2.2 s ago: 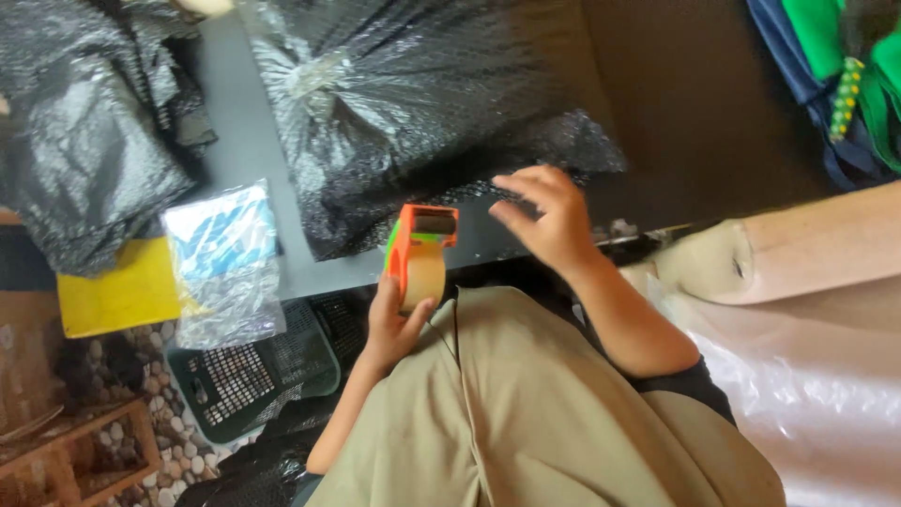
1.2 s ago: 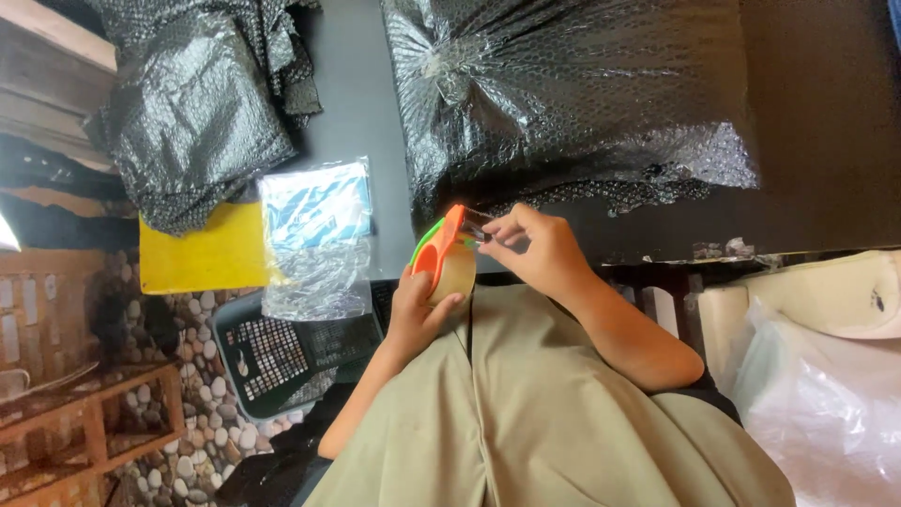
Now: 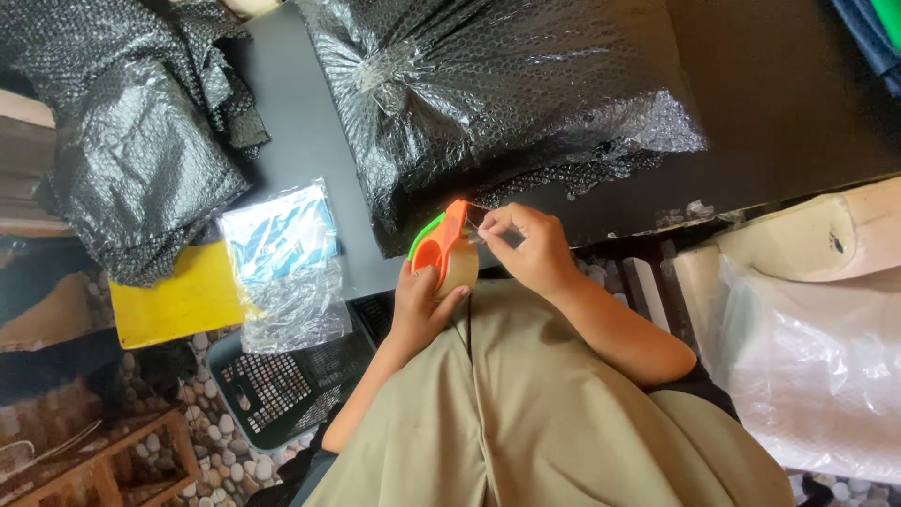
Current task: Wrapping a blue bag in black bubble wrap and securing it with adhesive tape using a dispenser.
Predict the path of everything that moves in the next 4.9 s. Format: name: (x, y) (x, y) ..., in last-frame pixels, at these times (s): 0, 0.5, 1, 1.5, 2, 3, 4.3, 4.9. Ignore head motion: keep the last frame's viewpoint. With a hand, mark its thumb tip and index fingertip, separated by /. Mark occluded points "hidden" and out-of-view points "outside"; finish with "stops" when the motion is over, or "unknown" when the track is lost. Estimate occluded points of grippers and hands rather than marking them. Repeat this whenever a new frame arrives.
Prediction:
orange and green tape dispenser: (446, 251) (444, 249) (475, 251) (495, 252) (491, 269) (444, 221) (540, 235) (559, 235)
piece of clear tape: hidden hidden hidden (547, 211) (558, 202) (642, 245) hidden hidden
left hand: (470, 287)/(437, 292) (462, 283)/(431, 293) (486, 289)/(464, 283) (504, 311)/(476, 288) (491, 311)/(474, 300) (444, 267)/(431, 263) (543, 272)/(508, 283) (553, 272)/(527, 273)
right hand: (485, 235)/(494, 236) (475, 231)/(497, 225) (505, 227)/(525, 232) (566, 187)/(597, 190) (575, 166)/(617, 145) (640, 231)/(661, 207) (866, 228)/(861, 221) (886, 237)/(897, 243)

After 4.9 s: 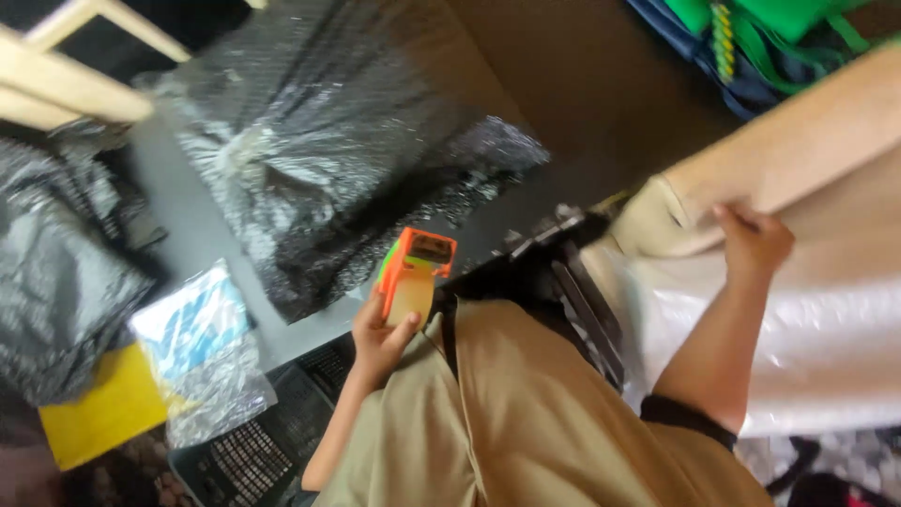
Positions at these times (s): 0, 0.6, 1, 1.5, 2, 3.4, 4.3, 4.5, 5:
orange and green tape dispenser: (414, 275) (322, 321) (293, 338) (317, 314) (339, 331) (320, 335) (336, 330) (335, 323) (341, 307)
piece of clear tape: hidden hidden hidden hidden hidden (438, 296) (482, 280) (493, 274) (490, 273)
left hand: (413, 311)/(394, 317) (356, 352)/(323, 329) (333, 370)/(302, 345) (349, 342)/(323, 348) (366, 386)/(333, 365) (328, 375)/(320, 349) (345, 361)/(333, 367) (343, 353)/(332, 353) (348, 343)/(335, 339)
right hand: (721, 205)/(733, 208) (327, 298)/(314, 278) (289, 319)/(283, 313) (320, 306)/(327, 306) (342, 320)/(347, 320) (446, 286)/(458, 286) (486, 281)/(485, 272) (488, 267)/(490, 252) (479, 257)/(487, 255)

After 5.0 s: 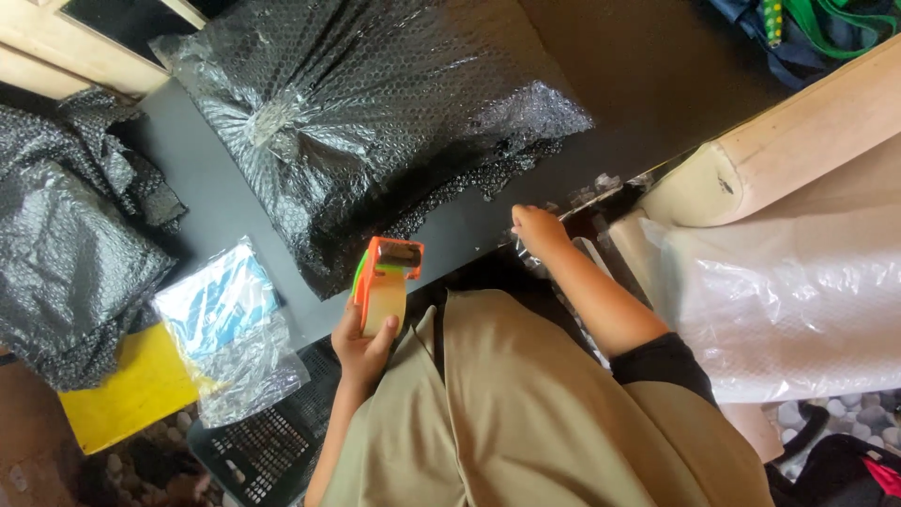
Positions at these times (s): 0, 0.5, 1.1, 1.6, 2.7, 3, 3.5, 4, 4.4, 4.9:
orange and green tape dispenser: (383, 282) (380, 286) (342, 286) (314, 297) (400, 307) (408, 301) (326, 299) (318, 324) (311, 316) (328, 309)
piece of clear tape: hidden hidden hidden hidden (430, 244) (439, 265) (485, 245) (486, 257) (480, 260) (469, 266)
left hand: (392, 318)/(377, 315) (383, 321)/(373, 304) (368, 327)/(340, 309) (350, 325)/(322, 338) (395, 347)/(386, 341) (409, 341)/(396, 337) (340, 337)/(322, 317) (325, 357)/(312, 338) (322, 358)/(301, 335) (353, 352)/(327, 337)
right hand: (513, 232)/(521, 230) (516, 231)/(534, 213) (361, 267)/(348, 243) (305, 281)/(310, 280) (430, 216)/(450, 214) (428, 248)/(445, 251) (490, 231)/(489, 219) (484, 248)/(488, 241) (400, 259)/(407, 237) (327, 294)/(330, 299)

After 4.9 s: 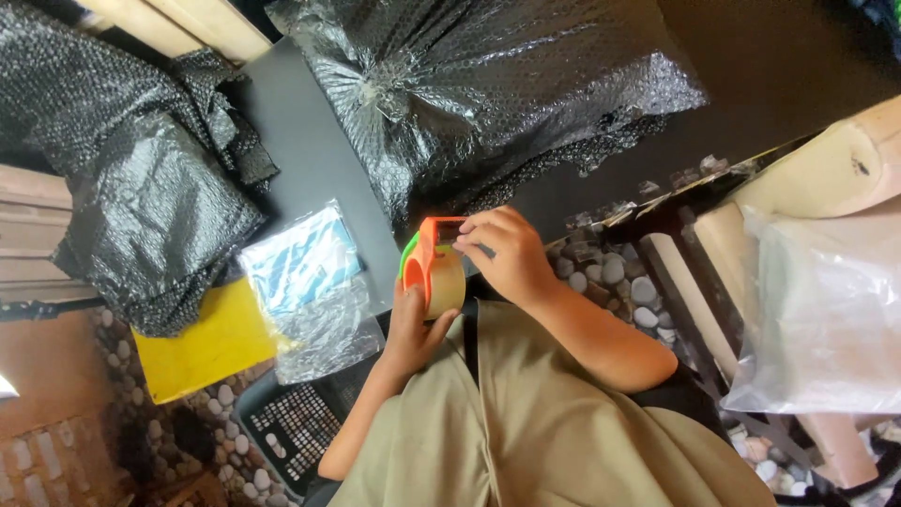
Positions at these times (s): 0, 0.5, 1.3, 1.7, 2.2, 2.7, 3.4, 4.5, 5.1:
orange and green tape dispenser: (434, 268) (483, 298) (572, 306) (575, 305) (583, 302) (408, 274) (331, 282) (340, 266) (340, 266)
black bubble-wrapped package: (486, 82) (486, 82) (486, 82) (486, 82) (486, 82) (486, 82) (486, 82) (495, 77) (496, 54)
piece of clear tape: hidden hidden (612, 252) (627, 259) (586, 252) (553, 267) (543, 251) stops
left hand: (455, 313)/(431, 295) (491, 331)/(471, 328) (564, 346)/(536, 341) (568, 339)/(544, 339) (576, 338)/(549, 335) (403, 286)/(403, 269) (369, 265)/(342, 258) (490, 182)/(491, 171) (490, 176)/(495, 169)
right hand: (458, 240)/(463, 244) (495, 287)/(506, 270) (619, 233)/(633, 232) (639, 241)/(653, 238) (583, 242)/(596, 245) (547, 256)/(554, 246) (547, 192)/(543, 189) (532, 142)/(531, 144) (556, 112)/(561, 118)

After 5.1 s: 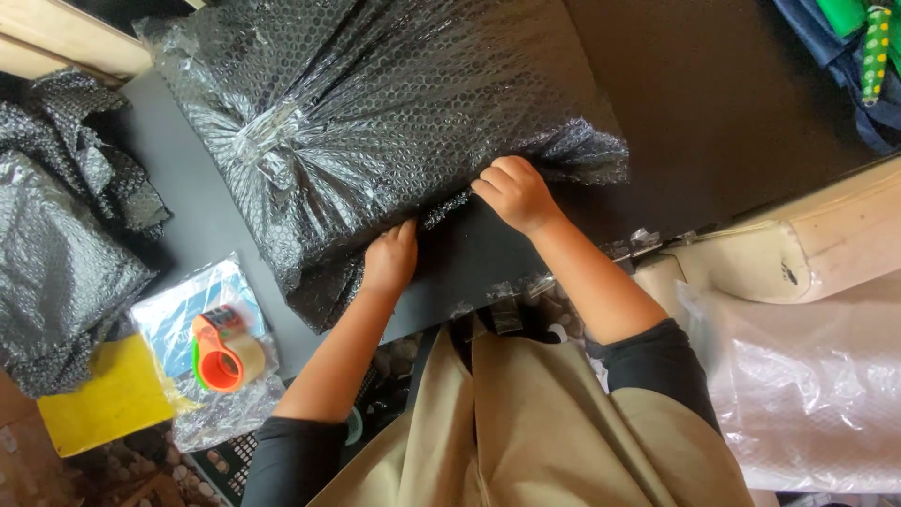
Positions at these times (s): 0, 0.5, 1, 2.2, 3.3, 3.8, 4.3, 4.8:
black bubble-wrapped package: (387, 127) (396, 104) (416, 109) (431, 116) (412, 110) (393, 99) (394, 101) (387, 99)
piece of clear tape: hidden hidden hidden (669, 257) (435, 183) (435, 151) hidden hidden
left hand: (408, 234)/(413, 227) (417, 209)/(440, 200) (406, 213)/(439, 199) (421, 202)/(444, 200) (430, 206)/(422, 201) (437, 191)/(428, 184) (434, 191)/(434, 179) (313, 302)/(286, 288)
right hand: (471, 180)/(478, 185) (477, 182)/(493, 122) (593, 150)/(610, 128) (676, 268)/(672, 268) (427, 197)/(432, 198) (428, 174)/(420, 137) (447, 178)/(438, 179) (424, 224)/(410, 205)

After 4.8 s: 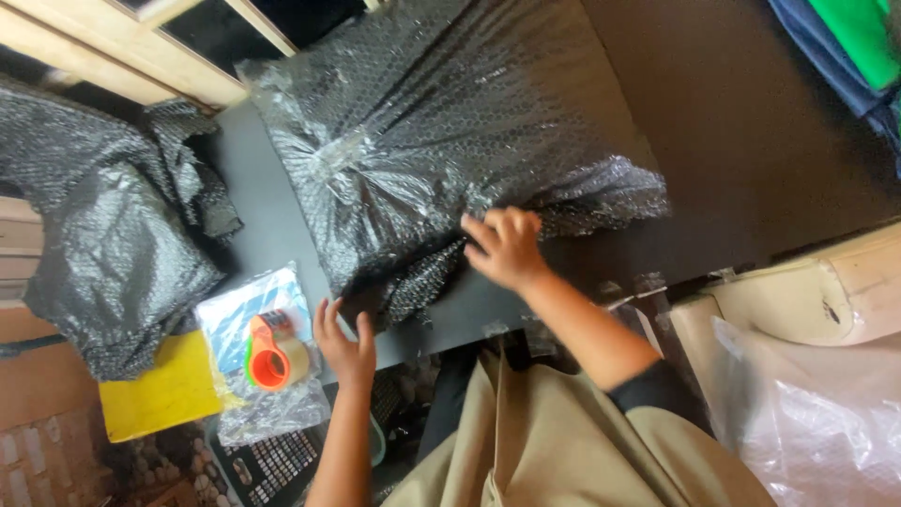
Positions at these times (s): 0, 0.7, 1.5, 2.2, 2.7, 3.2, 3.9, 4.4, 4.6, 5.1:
piece of clear tape: hidden hidden hidden hidden hidden hidden (688, 299) (681, 302) (674, 295) (651, 313)
left hand: (363, 310)/(342, 294) (372, 311)/(355, 297) (376, 285)/(376, 274) (355, 284)/(361, 277) (350, 265)/(377, 253) (354, 259)/(377, 248) stops
right hand: (469, 246)/(459, 227) (405, 295)/(402, 299) (394, 285)/(382, 268) (395, 250)/(392, 244) (384, 252)/(397, 230) (570, 257)/(574, 249) (676, 291)/(685, 286) (667, 294)/(673, 290) (665, 290)/(670, 290) (655, 329)/(663, 326)

